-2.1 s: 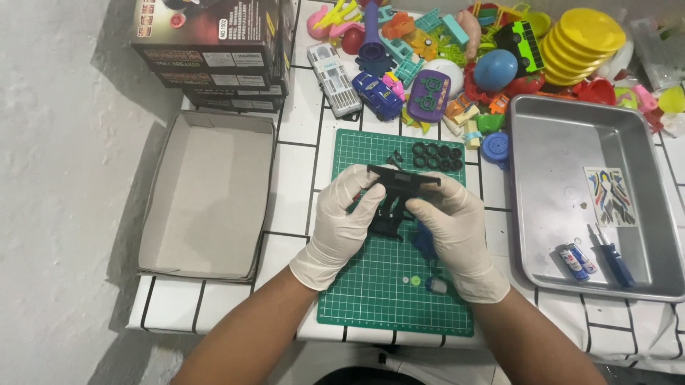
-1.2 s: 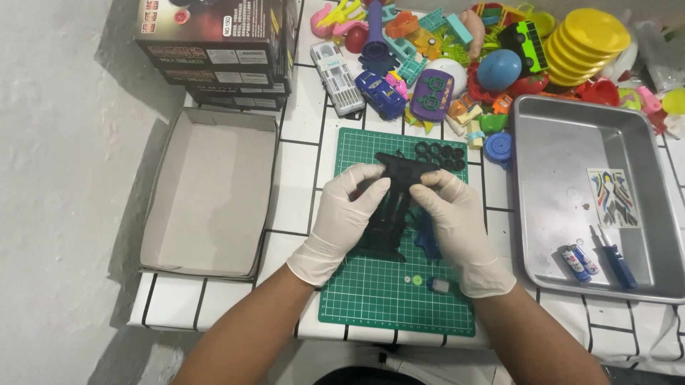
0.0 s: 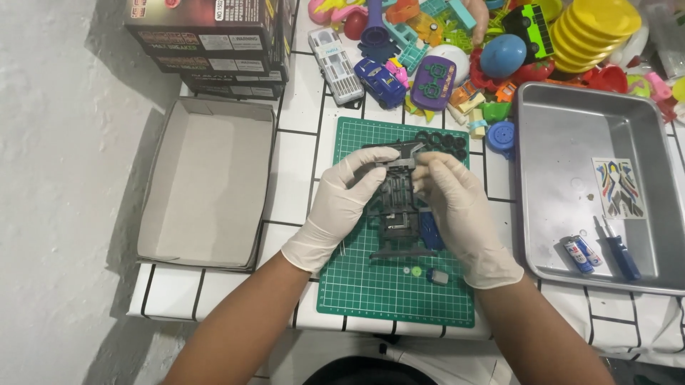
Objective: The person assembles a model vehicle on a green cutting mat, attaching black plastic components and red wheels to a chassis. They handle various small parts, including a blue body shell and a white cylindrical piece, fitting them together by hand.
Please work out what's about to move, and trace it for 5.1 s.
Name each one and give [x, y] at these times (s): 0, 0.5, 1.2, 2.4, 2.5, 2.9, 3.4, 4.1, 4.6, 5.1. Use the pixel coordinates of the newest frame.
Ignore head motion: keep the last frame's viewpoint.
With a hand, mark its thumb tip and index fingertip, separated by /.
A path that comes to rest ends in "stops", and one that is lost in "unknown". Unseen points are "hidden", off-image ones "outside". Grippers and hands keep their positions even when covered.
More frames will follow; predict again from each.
black model car chassis: [397, 201] [394, 209] [389, 221] [377, 213] [379, 213] [384, 221] stops
left hand: [390, 167]/[396, 150] [395, 172]/[398, 154] [392, 184]/[398, 175] [338, 144]/[346, 128] [339, 144]/[348, 130] [348, 144]/[357, 140] [378, 175]/[386, 168] [385, 192]/[388, 181] [391, 186]/[394, 176] [389, 185]/[391, 179]
right hand: [432, 159]/[419, 160] [414, 172]/[428, 140] [398, 198]/[392, 171] [395, 188]/[391, 167] [394, 189]/[391, 170] [406, 188]/[399, 172] [428, 169]/[408, 170] [435, 166]/[408, 166] [464, 161]/[454, 153] [452, 275]/[445, 264]

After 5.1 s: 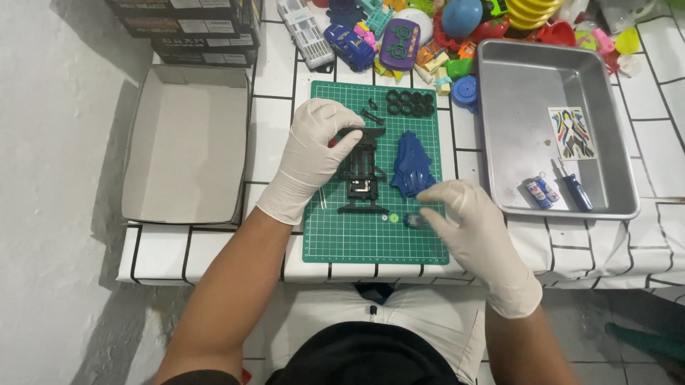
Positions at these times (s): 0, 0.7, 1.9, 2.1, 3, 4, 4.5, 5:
small silver motor with blue cap: [413, 220] [425, 210] [392, 209] [390, 210] [387, 220] hidden hidden hidden
left hand: [363, 131]/[365, 125] [388, 200]/[387, 185] [385, 205]/[381, 197] [387, 209]/[382, 200] [391, 230]/[384, 214] [393, 226]/[381, 214] [388, 228]/[384, 216] [385, 228]/[382, 216]
right hand: [426, 210]/[419, 201] [431, 219]/[424, 186] [391, 218]/[392, 202] [390, 217]/[391, 203] [388, 223]/[388, 214] [384, 213]/[389, 208] stops

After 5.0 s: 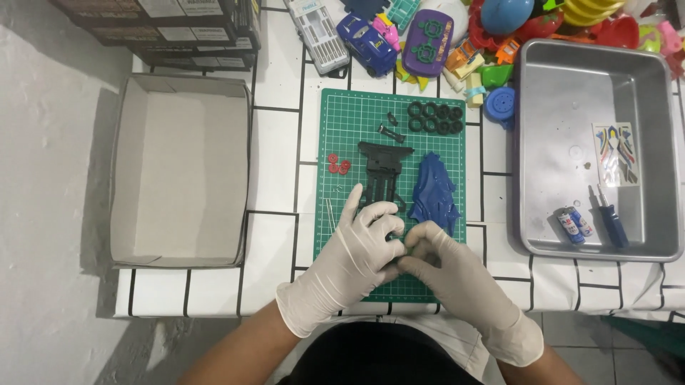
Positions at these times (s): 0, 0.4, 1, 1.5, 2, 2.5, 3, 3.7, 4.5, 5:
small silver motor with blue cap: hidden hidden [398, 221] [388, 142] [395, 157] [409, 156] [411, 163] [385, 210] stops
left hand: [398, 267]/[396, 255] [402, 270]/[393, 258] [415, 248]/[400, 233] [388, 138]/[396, 145] [415, 173]/[400, 160] [416, 170]/[412, 152] [385, 177]/[391, 144] [381, 181]/[383, 141] stops
right hand: [402, 260]/[406, 256] [404, 268]/[406, 255] [420, 274]/[437, 238] [390, 161]/[408, 144] [393, 171]/[408, 156] [407, 167]/[412, 149] [414, 175]/[413, 152] [389, 218]/[384, 205] [386, 219]/[387, 210] [391, 220]/[395, 216]

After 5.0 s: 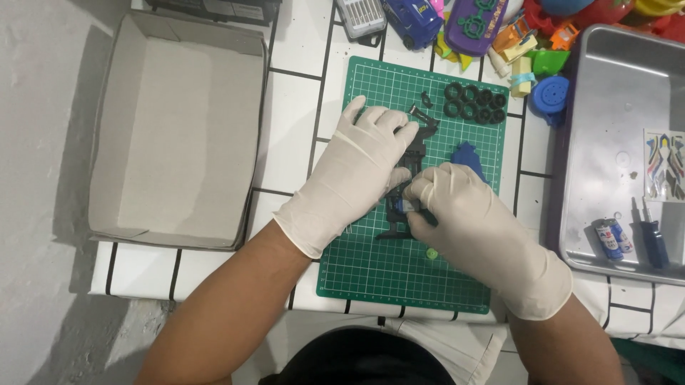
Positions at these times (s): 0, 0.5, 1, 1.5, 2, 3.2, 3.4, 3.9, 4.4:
black plastic wheel hub: [498, 115] [498, 115] [498, 115] [498, 115] [498, 115] [498, 115] [498, 115] [498, 115] [526, 117]
left hand: [406, 174]/[417, 128] [406, 172]/[409, 130] [408, 174]/[408, 132] [407, 172]/[412, 130] [407, 173]/[416, 130] [412, 179]/[429, 135] [423, 173]/[431, 129] [460, 129]/[458, 113] [464, 114]/[461, 109]
right hand: [416, 215]/[421, 211] [417, 208]/[419, 208] [412, 206]/[421, 213] [405, 207]/[409, 205] [414, 215]/[415, 208] [506, 145]/[504, 123] [508, 137]/[512, 109] [499, 135]/[501, 121] [522, 125]/[553, 89]

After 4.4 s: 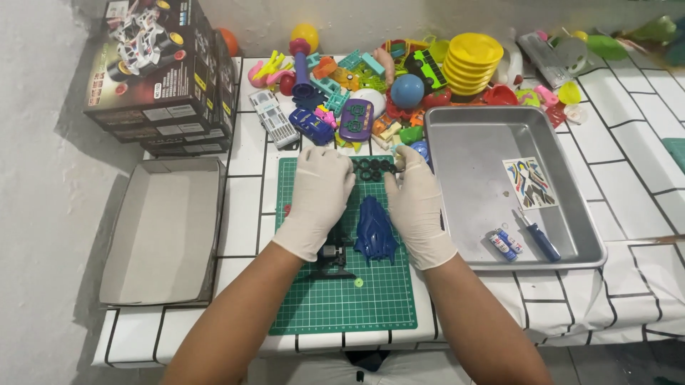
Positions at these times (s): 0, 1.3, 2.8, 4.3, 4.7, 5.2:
black plastic wheel hub: [393, 170] [344, 187] [341, 185] hidden hidden hidden
black rubber tire: [365, 175] [365, 175] [365, 175] [365, 175] [356, 172] [342, 166]
black plastic wheel hub: [376, 175] [376, 175] [376, 175] [376, 175] [380, 183] [360, 172]
left hand: [351, 177]/[348, 174] [337, 194]/[338, 175] [333, 184]/[335, 173] [353, 185]/[354, 177] [366, 178]/[361, 174] [338, 173]/[335, 167]
right hand: [391, 176]/[398, 150] [341, 192]/[348, 175] [341, 191]/[347, 174] [385, 180]/[375, 169] [380, 186]/[377, 178] [358, 177]/[357, 161]

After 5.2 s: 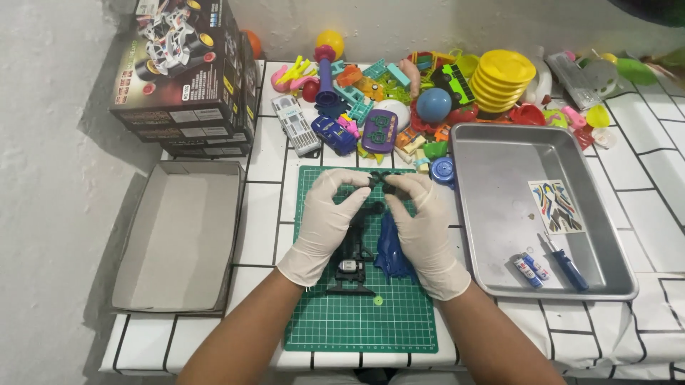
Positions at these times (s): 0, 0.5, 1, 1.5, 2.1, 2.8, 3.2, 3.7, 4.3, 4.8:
black rubber tire: [372, 183] [368, 194] [374, 198] [379, 198] [379, 204] [382, 196] [387, 210] [388, 211] hidden hidden
black plastic wheel hub: [389, 188] [376, 196] [377, 198] [381, 198] [381, 204] [382, 196] [387, 210] [388, 211] hidden hidden
black plastic wheel hub: [405, 178] [405, 178] [405, 178] [405, 178] [405, 178] [405, 178] [405, 178] [405, 178] [405, 178] [412, 195]
left hand: [368, 189]/[366, 183] [368, 194]/[372, 178] [373, 203]/[376, 183] [378, 206]/[380, 183] [377, 208]/[379, 189] [347, 187]/[346, 158] [348, 187]/[350, 163] [349, 188]/[354, 167] [369, 187]/[376, 174] [375, 184]/[377, 172]
right hand: [386, 194]/[387, 177] [377, 203]/[380, 188] [371, 206]/[384, 186] [371, 210]/[389, 195] [374, 210]/[388, 203] [384, 203]/[379, 182] [380, 208]/[371, 195] [379, 210]/[372, 196] [415, 194]/[408, 173] [411, 199]/[410, 188]

